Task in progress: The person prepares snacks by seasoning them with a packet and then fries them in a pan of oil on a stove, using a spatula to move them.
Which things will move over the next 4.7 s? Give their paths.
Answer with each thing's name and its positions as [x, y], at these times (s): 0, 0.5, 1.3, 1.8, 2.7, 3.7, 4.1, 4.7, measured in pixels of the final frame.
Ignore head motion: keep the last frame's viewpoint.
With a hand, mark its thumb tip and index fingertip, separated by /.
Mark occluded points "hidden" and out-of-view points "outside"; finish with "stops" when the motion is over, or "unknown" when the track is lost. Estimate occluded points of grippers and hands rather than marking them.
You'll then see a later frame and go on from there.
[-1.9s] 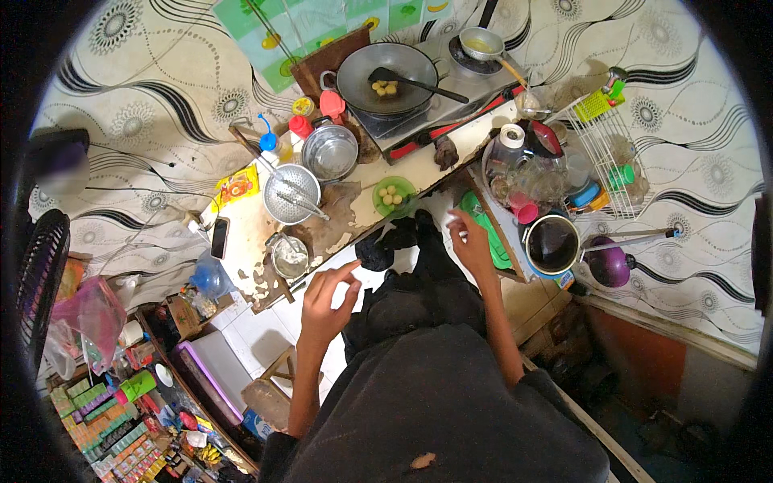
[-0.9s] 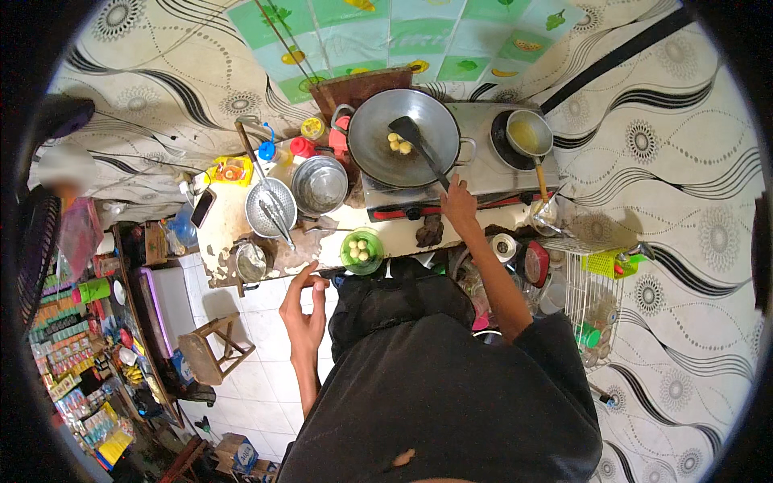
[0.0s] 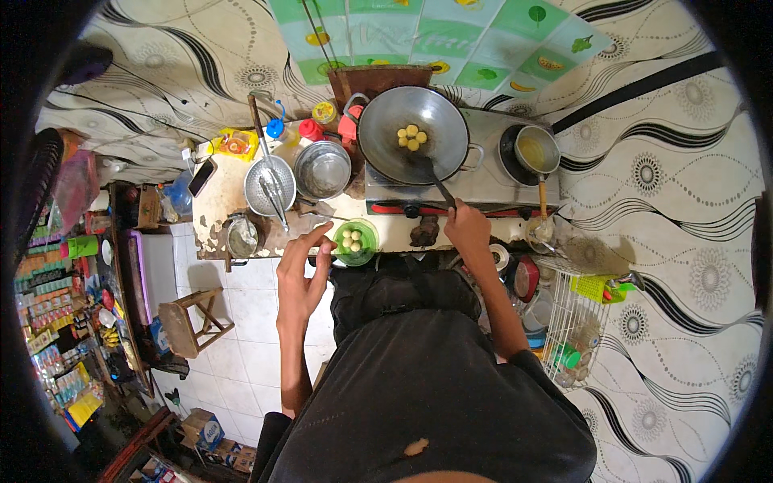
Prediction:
black spatula: [436, 182] [434, 136] [433, 159] [427, 180] [429, 185] [409, 183] [386, 176] [384, 144]
left hand: [326, 246]/[325, 226] [311, 254]/[307, 236] [295, 250]/[291, 233] [282, 290]/[277, 274] [299, 278]/[295, 260] [300, 279]/[297, 263] [296, 280]/[292, 263] [291, 275]/[287, 260]
right hand: [451, 209]/[459, 201] [453, 162]/[457, 158] [458, 178]/[459, 177] [447, 210]/[451, 207] [443, 218]/[449, 210] [414, 217]/[420, 208] [379, 198]/[384, 202] [360, 170]/[368, 171]

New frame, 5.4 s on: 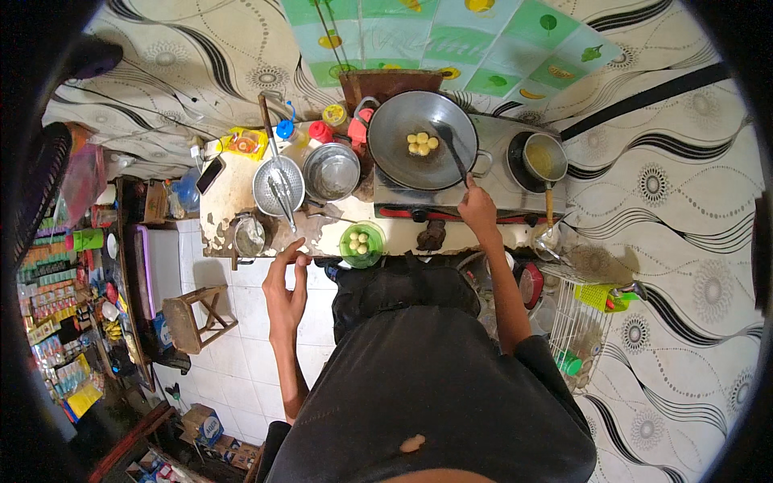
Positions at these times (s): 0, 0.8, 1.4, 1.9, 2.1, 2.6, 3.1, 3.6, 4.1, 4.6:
black spatula: [454, 153] [444, 150] [451, 161] [449, 164] [451, 166] [447, 187] [423, 180] [408, 163] [439, 186] [453, 175]
left hand: [301, 258]/[300, 241] [295, 273]/[291, 259] [302, 266]/[298, 250] [304, 275]/[300, 258] [299, 276]/[295, 260] [311, 258]/[310, 241] stops
right hand: [464, 202]/[471, 174] [459, 199]/[464, 172] [462, 195]/[462, 185] [462, 195]/[461, 186] [464, 198]/[464, 188] [453, 222]/[458, 211] [435, 215]/[439, 201] [422, 194]/[425, 186] [454, 211]/[455, 199] [468, 204]/[469, 192]

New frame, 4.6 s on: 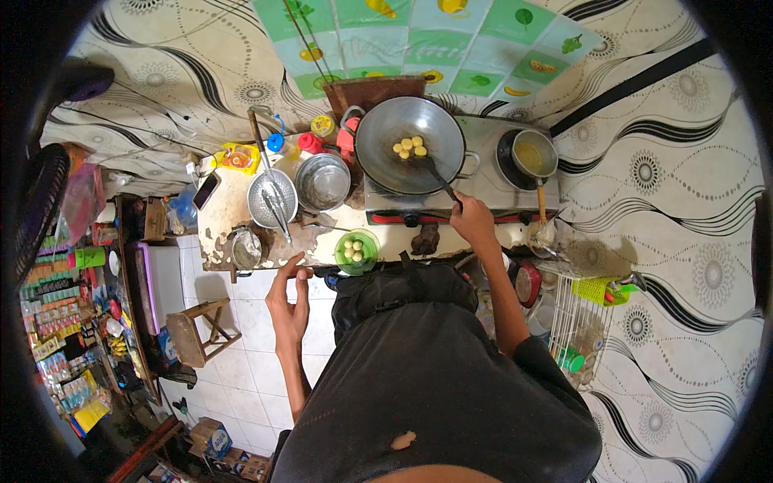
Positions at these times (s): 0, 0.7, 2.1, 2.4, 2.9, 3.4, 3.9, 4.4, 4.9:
black spatula: [440, 179] [425, 183] [423, 178] [425, 143] [417, 163] [435, 179] [422, 192] [417, 180] [410, 188]
left hand: [303, 270]/[300, 254] [309, 285]/[306, 269] [310, 289]/[309, 276] [309, 286]/[308, 271] [308, 289]/[307, 274] [311, 298]/[310, 283] [287, 314]/[288, 299] [280, 323]/[279, 309] [285, 313]/[285, 298]
right hand: [457, 206]/[458, 194] [432, 222]/[438, 199] [434, 219]/[439, 198] [433, 178]/[436, 162] [433, 205]/[434, 179] [454, 222]/[455, 198] [430, 227]/[436, 209] [425, 219]/[431, 197] [418, 223]/[424, 205]

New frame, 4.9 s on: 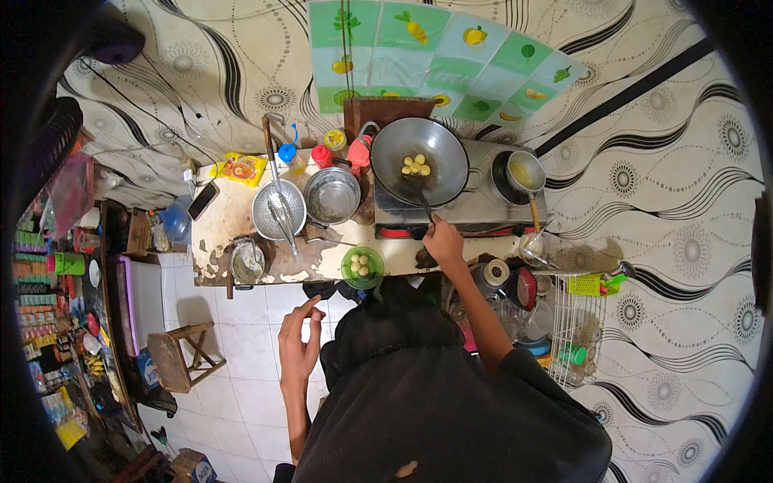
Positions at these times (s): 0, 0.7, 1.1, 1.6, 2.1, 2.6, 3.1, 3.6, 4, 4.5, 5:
black spatula: [423, 199] [426, 198] [424, 191] [428, 181] [436, 197] [441, 196] [431, 206] [444, 179] [438, 174] stops
left hand: [315, 314]/[314, 299] [322, 299]/[322, 283] [315, 311]/[313, 295] [311, 308]/[310, 292] [308, 312]/[306, 297] [307, 310]/[306, 295] [314, 304]/[313, 288] [320, 302]/[320, 287] [313, 307]/[312, 291] stops
right hand: [431, 231]/[435, 216] [436, 221]/[436, 209] [437, 216]/[442, 203] [442, 208]/[444, 194] [449, 225]/[452, 211] [454, 213]/[454, 204] [444, 225]/[444, 212] [454, 200]/[455, 189] [454, 195]/[456, 185] [451, 195]/[450, 185] [450, 198]/[449, 190]

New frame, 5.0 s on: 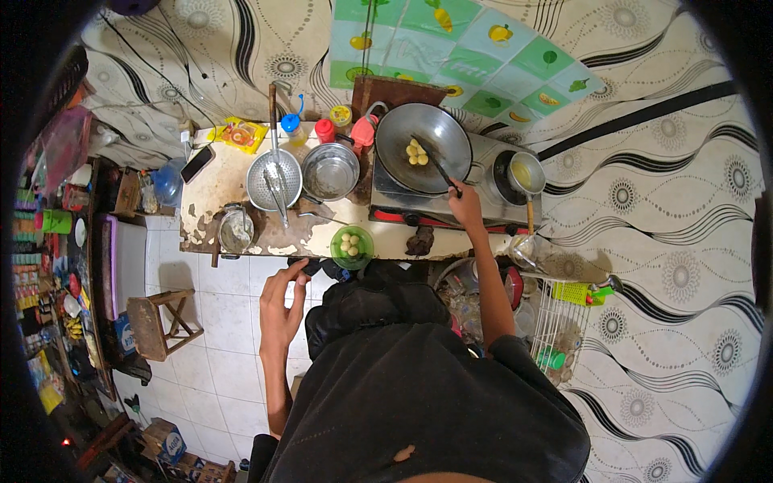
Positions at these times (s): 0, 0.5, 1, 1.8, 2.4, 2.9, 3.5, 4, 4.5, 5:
black spatula: [437, 165] [448, 170] [449, 183] [448, 192] [440, 186] [443, 185] [444, 181] [438, 177] [439, 164] [448, 188]
left hand: [302, 279]/[303, 262] [305, 275]/[306, 258] [304, 280]/[305, 263] [305, 289]/[307, 273] [336, 254]/[338, 238] [369, 240]/[370, 225] [362, 240]/[362, 225] [366, 239]/[364, 226] [354, 244]/[353, 232] [353, 251]/[353, 234]
right hand: [451, 189]/[451, 180] [461, 197]/[461, 186] [466, 209]/[467, 198] [461, 216]/[461, 205] [452, 214]/[449, 203] [450, 216]/[453, 209] [454, 213]/[453, 198] [450, 203]/[449, 187] [458, 189]/[454, 178] [467, 212]/[464, 202]

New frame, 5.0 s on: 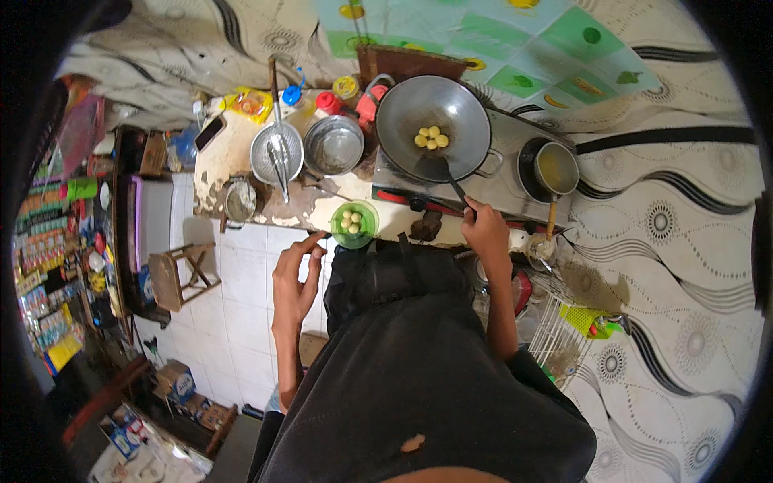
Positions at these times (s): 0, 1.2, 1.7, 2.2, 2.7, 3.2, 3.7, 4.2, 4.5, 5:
black spatula: [452, 180] [437, 177] [427, 173] [419, 172] [451, 171] [454, 173] [464, 163] [469, 153] [471, 143] [469, 136]
left hand: [316, 252]/[319, 235] [302, 265]/[304, 250] [310, 266]/[312, 252] [302, 276]/[304, 262] [303, 276]/[305, 263] [299, 276]/[301, 263] [296, 274]/[297, 260] stops
right hand: [469, 211]/[468, 198] [435, 226]/[448, 196] [425, 218]/[437, 190] [422, 222]/[432, 195] [457, 207]/[462, 193] [460, 206]/[465, 194] [473, 193]/[477, 180] [480, 184]/[481, 170] [484, 173]/[485, 160] [481, 163]/[482, 149]

